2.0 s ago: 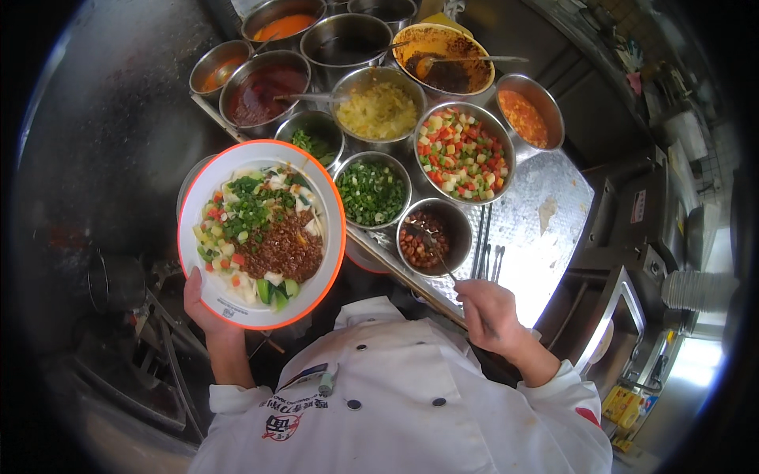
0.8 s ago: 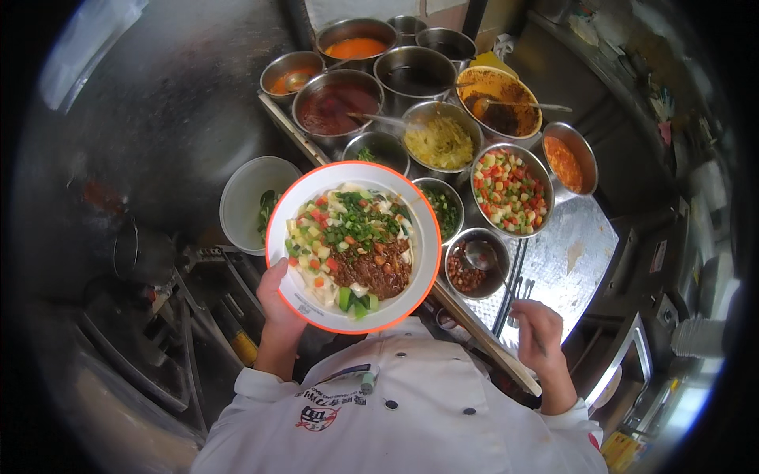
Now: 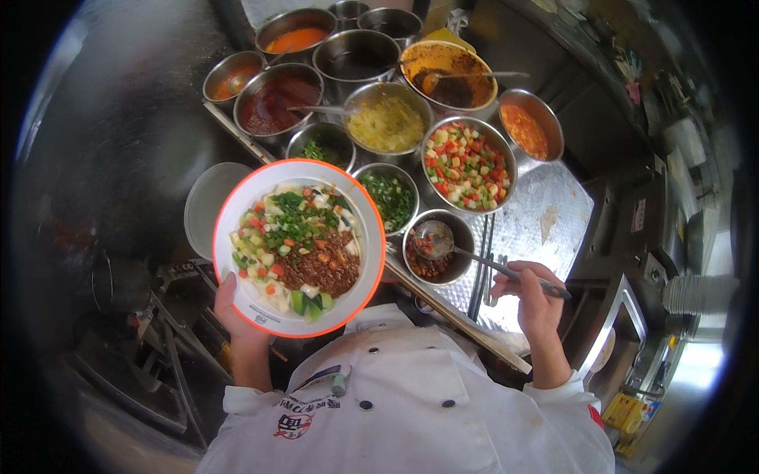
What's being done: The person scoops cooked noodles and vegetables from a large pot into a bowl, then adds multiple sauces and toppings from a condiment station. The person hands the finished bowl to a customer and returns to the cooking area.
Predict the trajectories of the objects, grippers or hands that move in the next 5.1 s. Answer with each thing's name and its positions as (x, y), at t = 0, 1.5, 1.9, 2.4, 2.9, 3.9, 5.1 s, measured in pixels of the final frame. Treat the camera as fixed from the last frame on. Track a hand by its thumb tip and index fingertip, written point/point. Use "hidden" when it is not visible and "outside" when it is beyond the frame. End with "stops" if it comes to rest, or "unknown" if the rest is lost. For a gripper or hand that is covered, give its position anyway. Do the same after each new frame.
orange-rimmed bowl of noodles: (299, 248) (274, 239) (274, 239) (277, 238) (274, 229) (287, 219) (258, 175)
shiny steel serving ladle: (480, 260) (374, 160) (383, 155) (384, 156) (306, 250) (340, 233) (414, 123)
left hand: (228, 275)/(251, 245) (219, 266)/(238, 241) (219, 267)/(239, 241) (227, 267)/(244, 242) (224, 259)/(240, 232) (220, 257)/(237, 224) (190, 200)/(212, 175)
right hand: (526, 268)/(509, 265) (395, 151)/(385, 152) (414, 151)/(403, 151) (431, 149)/(416, 149) (375, 288)/(349, 275) (415, 291)/(392, 282) (507, 210)/(484, 181)

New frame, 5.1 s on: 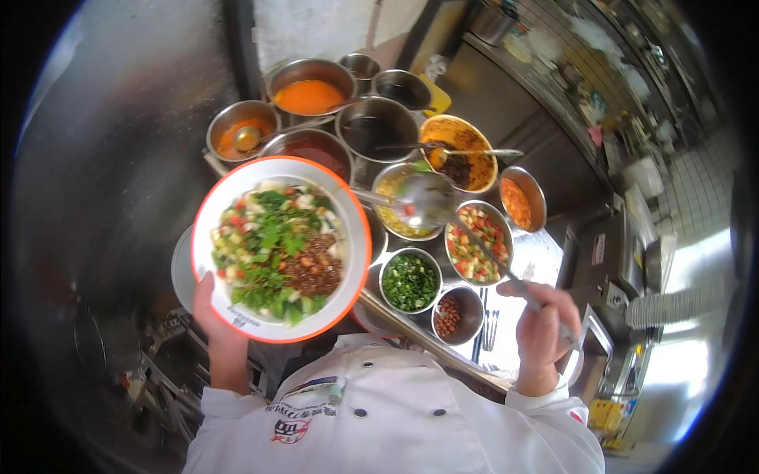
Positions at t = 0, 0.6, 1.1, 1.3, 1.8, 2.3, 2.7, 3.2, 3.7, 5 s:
orange-rimmed bowl of noodles: (281, 249) (260, 230) (277, 231) (282, 224) (281, 220) (284, 218) (284, 220) (285, 223) (302, 218) (376, 205)
shiny steel serving ladle: (484, 249) (492, 275) stops
chili-stained metal ladle: (474, 152) (474, 152) (480, 154) (467, 151) (499, 173) (476, 187) (491, 193) (497, 174) (496, 192) (503, 231)
left hand: (207, 273)/(226, 243) (190, 257)/(211, 228) (204, 267)/(220, 232) (211, 257)/(227, 223) (208, 248)/(228, 215) (212, 246)/(230, 214) unknown
right hand: (534, 306)/(521, 287) (549, 266)/(545, 280) (522, 144)/(522, 149) (506, 140)/(500, 140) (494, 179)/(494, 170) (472, 198)/(469, 189) (487, 202)/(485, 194) (481, 185)/(480, 178) (502, 190)/(493, 191) (505, 256)/(504, 245)

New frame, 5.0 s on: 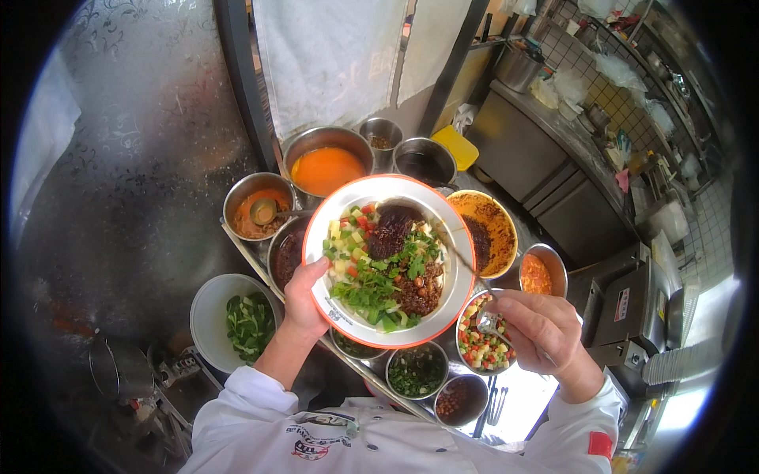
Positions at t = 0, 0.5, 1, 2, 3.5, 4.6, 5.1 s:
orange-rimmed bowl of noodles: (389, 261) (386, 259) (353, 254) (272, 231) (321, 216) (375, 100) (417, 72)
chili-stained metal ladle: (465, 263) (485, 255) (541, 238) (498, 237) stops
dark-handled sauce ladle: hidden hidden hidden (414, 220) (419, 177) (422, 227) (431, 227)
left hand: (322, 259)/(348, 238) (318, 259)/(342, 238) (274, 259)/(300, 234) (213, 253)/(231, 233) (266, 229)/(287, 211) (318, 98)/(340, 103) (364, 55)/(378, 66)
right hand: (511, 314)/(506, 299) (539, 304)/(533, 282) (584, 252)/(571, 247) (442, 214)/(433, 219) (526, 200)/(502, 196) (455, 235)/(447, 236) (515, 263)/(506, 263)

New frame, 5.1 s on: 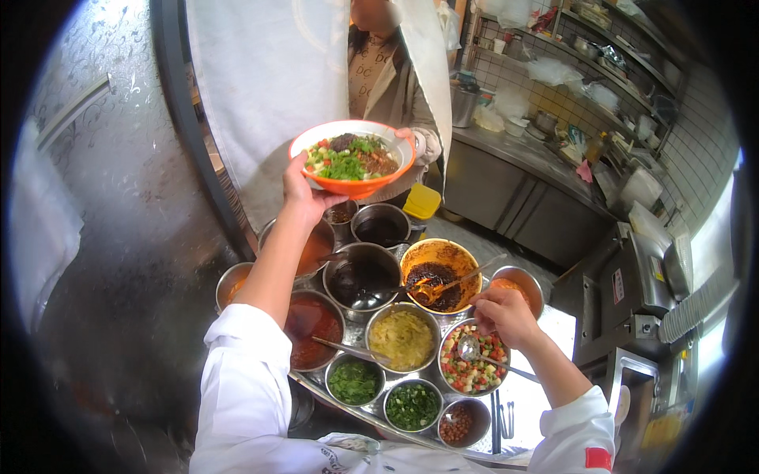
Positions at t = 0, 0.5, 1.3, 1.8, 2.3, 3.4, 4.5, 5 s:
orange-rimmed bowl of noodles: (352, 159) (352, 124) hidden hidden hidden hidden hidden hidden
left hand: (305, 150)/(321, 153) (291, 187)/(302, 205) unknown
right hand: (479, 304)/(472, 305) (482, 317)/(491, 330) (373, 437)/(373, 455) outside outside unknown

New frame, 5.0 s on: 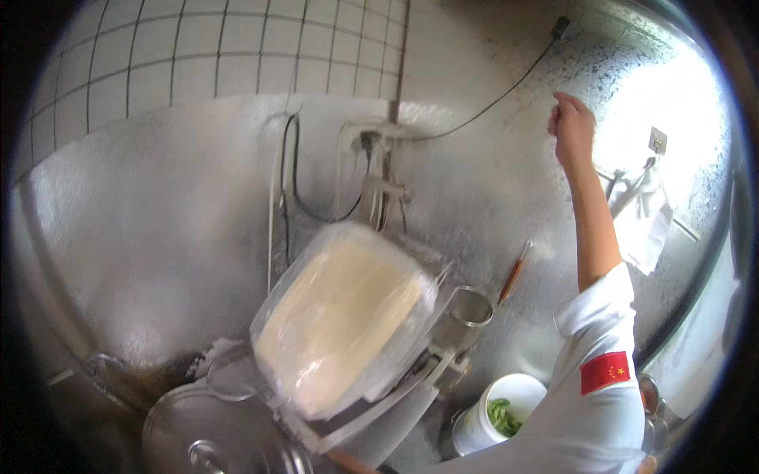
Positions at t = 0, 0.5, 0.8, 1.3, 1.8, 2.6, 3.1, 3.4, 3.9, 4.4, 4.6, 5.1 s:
left hand: outside outside outside/(252, 472) unknown
right hand: (561, 96)/(549, 98) (550, 24)/(552, 16) (504, 74)/(502, 62) (275, 308)/(254, 288) (90, 223)/(105, 215) unknown

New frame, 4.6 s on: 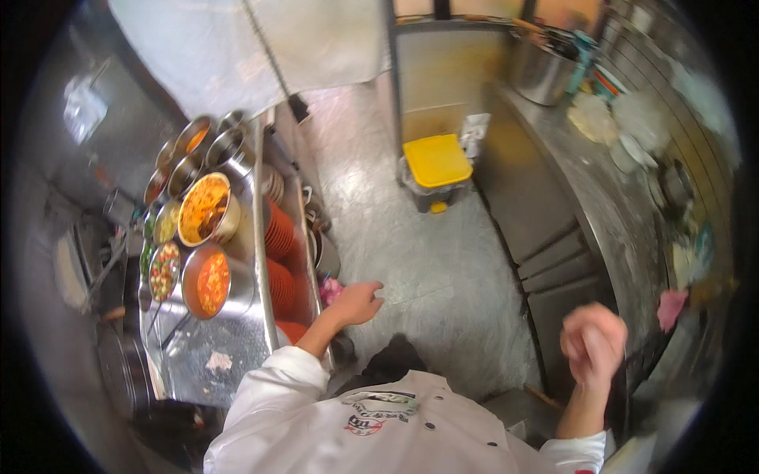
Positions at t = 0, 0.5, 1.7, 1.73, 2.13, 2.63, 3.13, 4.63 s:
left hand: (381, 301)/(381, 289) (322, 290)/(318, 286) (337, 299)/(337, 301) (335, 300)/(335, 302) (329, 302)/(328, 304) (333, 305)/(331, 306) (330, 304)/(330, 306) (329, 299)/(329, 305)
right hand: (584, 336)/(571, 341) (434, 225)/(428, 228) (389, 34)/(391, 30) stops

